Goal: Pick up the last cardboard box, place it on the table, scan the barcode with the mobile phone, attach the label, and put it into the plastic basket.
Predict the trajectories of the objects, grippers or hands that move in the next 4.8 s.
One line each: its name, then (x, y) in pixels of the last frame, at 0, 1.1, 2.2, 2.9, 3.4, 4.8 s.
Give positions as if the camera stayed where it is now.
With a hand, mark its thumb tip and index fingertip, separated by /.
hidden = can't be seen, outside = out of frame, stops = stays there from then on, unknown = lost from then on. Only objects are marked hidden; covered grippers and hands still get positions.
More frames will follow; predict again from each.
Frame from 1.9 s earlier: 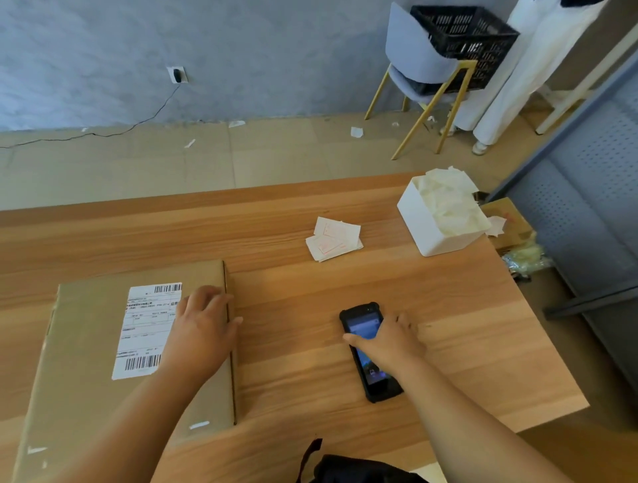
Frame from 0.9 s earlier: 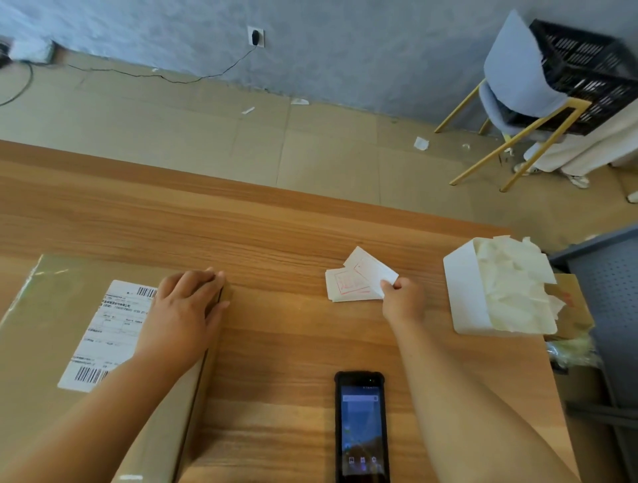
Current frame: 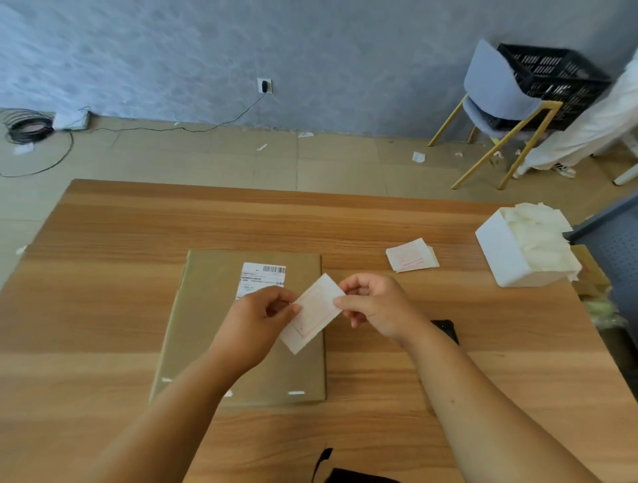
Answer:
white label with red print: (312, 313) (273, 336) (243, 348) (345, 304) (470, 307) (573, 302)
label backing paper: hidden hidden hidden (287, 294) (361, 297) hidden
left hand: (296, 304)/(300, 303) (236, 313)/(242, 324) (251, 313)/(253, 322) (249, 298)/(247, 306) (357, 288)/(357, 279) (510, 248)/(508, 252)
right hand: (333, 302)/(334, 297) (276, 305)/(279, 301) (248, 314)/(241, 318) (377, 309)/(370, 310) (481, 304)/(474, 311) (561, 300)/(568, 311)

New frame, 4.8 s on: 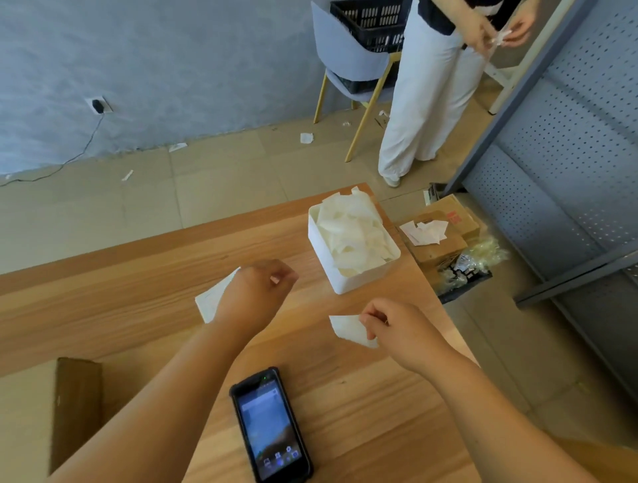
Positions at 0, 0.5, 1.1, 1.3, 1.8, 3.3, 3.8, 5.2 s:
white label with red print: (353, 330) (163, 398) outside outside outside outside outside outside
left hand: (294, 272)/(296, 276) (140, 418)/(150, 434) outside outside outside outside outside outside
right hand: (363, 316)/(366, 332) (202, 386)/(186, 400) outside outside outside outside outside outside

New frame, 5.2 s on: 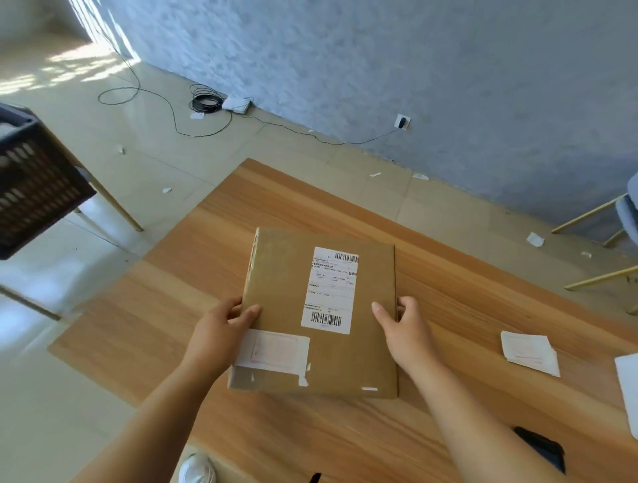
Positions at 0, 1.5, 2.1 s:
flat cardboard box: (317, 311) outside outside
white label with red print: (272, 353) outside outside
left hand: (255, 303)/(250, 295) outside outside
right hand: (374, 302)/(392, 297) outside outside

